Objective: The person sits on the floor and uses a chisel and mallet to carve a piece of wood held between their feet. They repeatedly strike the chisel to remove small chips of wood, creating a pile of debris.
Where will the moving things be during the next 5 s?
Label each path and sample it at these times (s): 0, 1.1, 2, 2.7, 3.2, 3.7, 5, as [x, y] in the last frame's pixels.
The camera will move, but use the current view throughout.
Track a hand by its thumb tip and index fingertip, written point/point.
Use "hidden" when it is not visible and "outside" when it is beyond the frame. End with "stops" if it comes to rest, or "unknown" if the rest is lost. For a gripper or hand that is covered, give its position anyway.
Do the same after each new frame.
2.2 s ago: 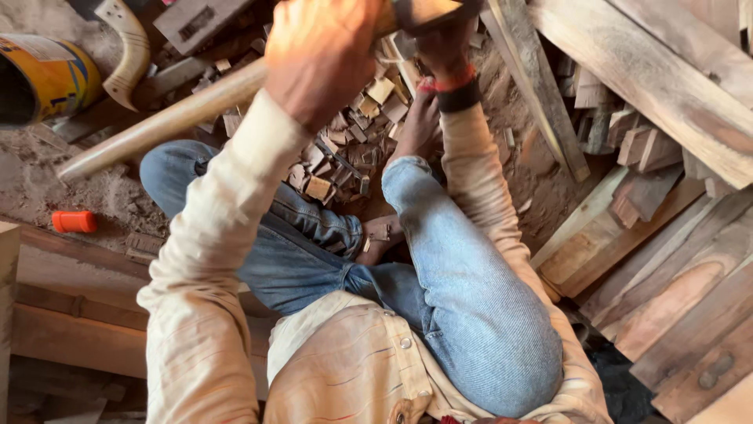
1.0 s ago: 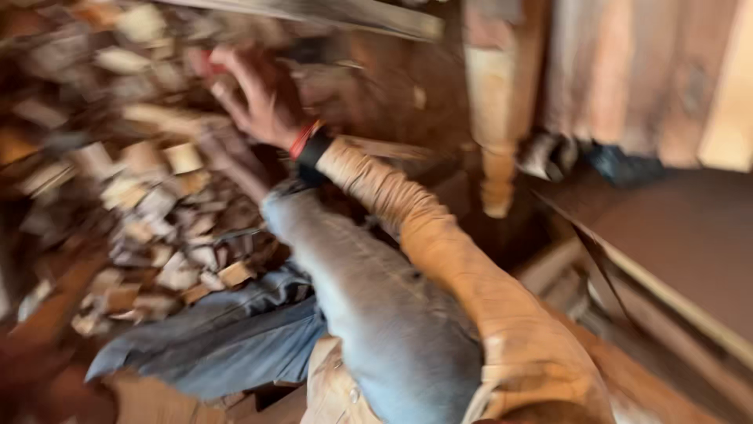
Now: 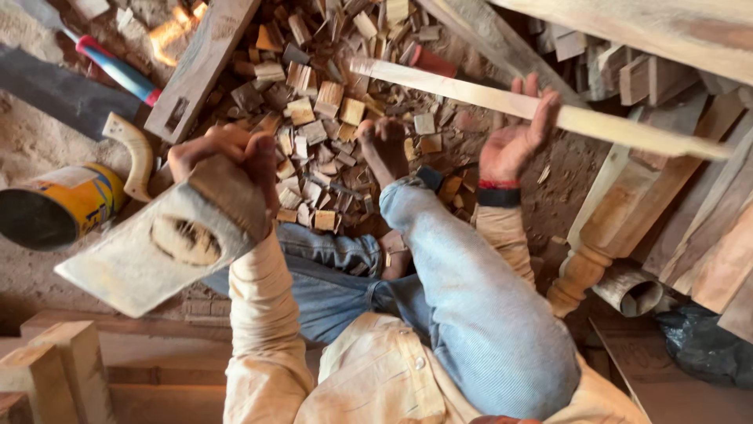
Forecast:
steel adze with wooden handle: [165, 236] [191, 238] [142, 234] [151, 238] [131, 240] [317, 52] [133, 175]
chisel with orange-red handle: [441, 68] [441, 68] [483, 30] [395, 42] [371, 41] hidden [393, 37]
long thin wooden strip: [535, 110] [446, 136] [518, 198] stops
left hand: [265, 129]/[234, 138] [279, 128]/[251, 144] [246, 118]/[215, 140] [248, 127]/[217, 144] [189, 168]/[225, 146] [267, 113]/[251, 89] [250, 97]/[224, 82]
right hand: [367, 135]/[374, 131] [450, 148]/[450, 133] [475, 19]/[478, 19] [385, 9]/[394, 34] [338, 47]/[353, 42] [329, 55]/[350, 56] [393, 0]/[401, 14]

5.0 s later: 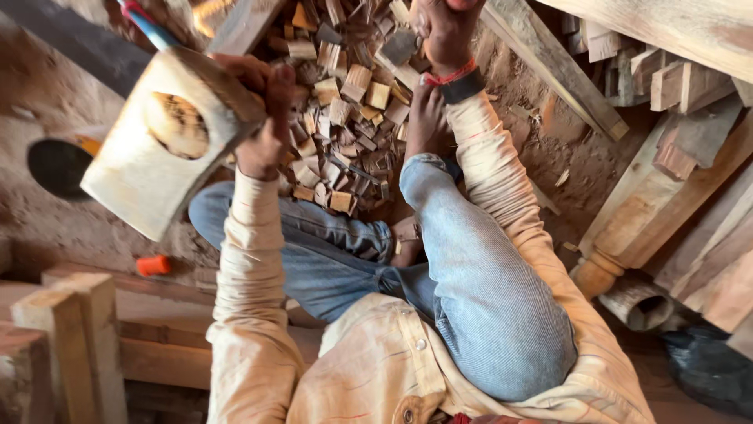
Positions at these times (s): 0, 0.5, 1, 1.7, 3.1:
steel adze with wooden handle: [165, 135] [135, 122] [173, 122] [197, 21] [83, 14]
chisel with orange-red handle: [426, 26] [421, 29] [415, 32] [394, 32] [391, 30]
left hand: [282, 71]/[259, 53] [264, 61]/[265, 81] [306, 76]/[288, 73] [327, 123]/[306, 91] outside

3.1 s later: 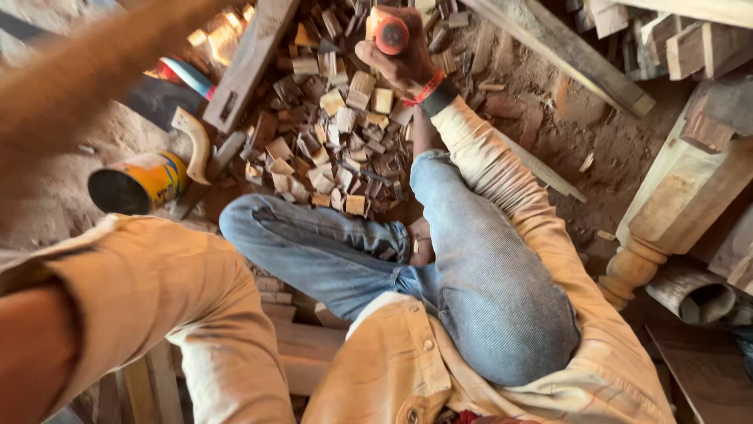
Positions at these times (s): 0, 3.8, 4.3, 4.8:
steel adze with wooden handle: [94, 65] [329, 51] [365, 37] [353, 47]
chisel with orange-red handle: [389, 35] [411, 33] hidden hidden
left hand: [8, 250]/outside [319, 71]/[314, 52] [341, 80]/[328, 44] [338, 80]/[327, 66]
right hand: [370, 49]/[385, 29] [374, 48]/[375, 37] [374, 60]/[370, 46] [380, 62]/[385, 52]

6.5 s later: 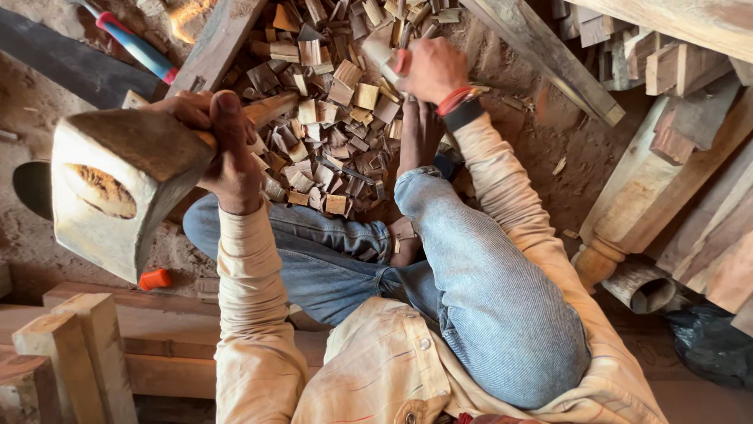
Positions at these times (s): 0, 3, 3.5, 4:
steel adze with wooden handle: [124, 183] [168, 183] [342, 52] hidden
left hand: [225, 96]/[214, 117] [271, 111]/[263, 103] [327, 68]/[312, 43] unknown

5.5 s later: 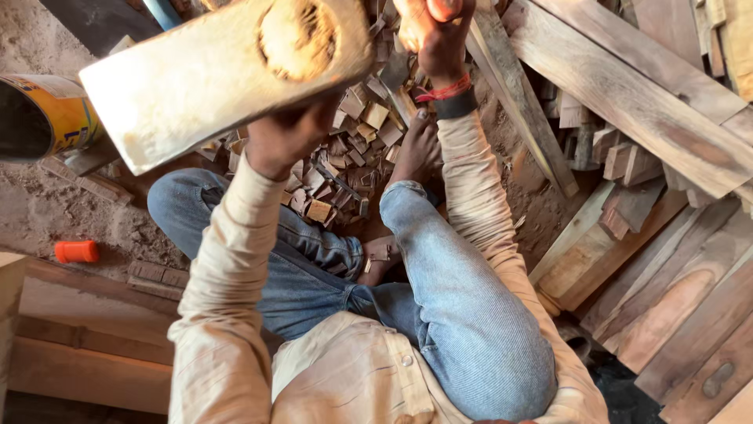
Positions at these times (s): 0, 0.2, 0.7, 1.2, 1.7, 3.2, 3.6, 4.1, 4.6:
steel adze with wooden handle: [229, 71] [221, 98] [301, 107] [373, 76] [402, 60] [244, 128] [261, 123] [275, 137] [265, 111]
chisel with orange-red handle: [418, 41] [414, 46] hidden hidden hidden [457, 67] [454, 59] [456, 55] [449, 56]
left hand: [341, 90]/[341, 62] [329, 93]/[335, 65] [381, 122]/[376, 82] [372, 121]/[367, 96] [397, 113]/[396, 78] [335, 136]/[349, 114] [340, 132]/[351, 109] [339, 131]/[343, 106] [328, 122]/[328, 96]
right hand: [415, 11]/outside [408, 14]/outside [399, 70]/[413, 58] [374, 75]/[386, 42] [414, 62]/[423, 38] [478, 38]/[473, 50] [466, 31]/[491, 17] [466, 34]/[498, 20] [443, 40]/[479, 26]

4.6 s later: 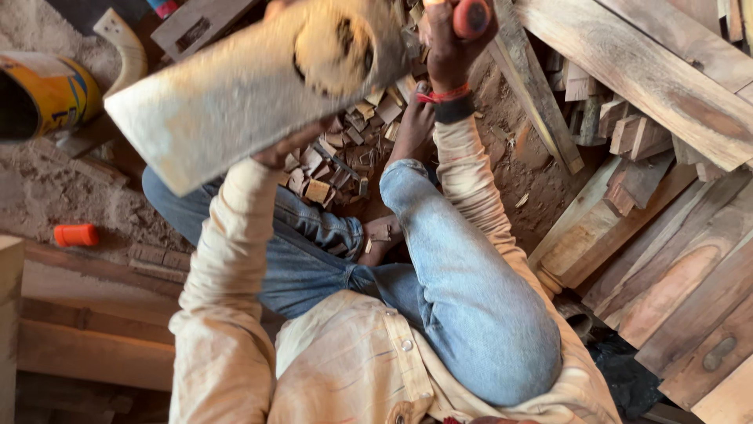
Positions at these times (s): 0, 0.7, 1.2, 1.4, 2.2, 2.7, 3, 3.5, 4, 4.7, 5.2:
steel adze with wooden handle: [259, 88] outside outside outside [260, 136] outside outside outside [187, 91] [284, 101] [248, 109]
chisel with orange-red handle: [449, 26] hidden hidden hidden [464, 48] [483, 44] [494, 42] [512, 39] [459, 46] stops
long thin wooden strip: [407, 90] [407, 90] [407, 90] [407, 90] [407, 90] [407, 90] [407, 90] [407, 90] [407, 90] [409, 80] [411, 74]
left hand: [324, 99]/[323, 71] [396, 47]/[386, 5] [361, 41]/[365, 5] [363, 52]/[364, 36] [358, 68]/[339, 50] [427, 29]/outside [415, 47]/[426, 6] [395, 60]/[391, 23] [323, 57]/[320, 41] [366, 46]/[347, 35] [359, 49]/[332, 44]
right hand: [443, 9]/outside [381, 30]/[401, 0] [375, 22]/[383, 20] [394, 4]/[403, 9] [446, 25]/[455, 30] outside outside [529, 12]/[542, 23] [419, 83]/[424, 76] [411, 78]/[416, 56] [398, 96]/[410, 62]

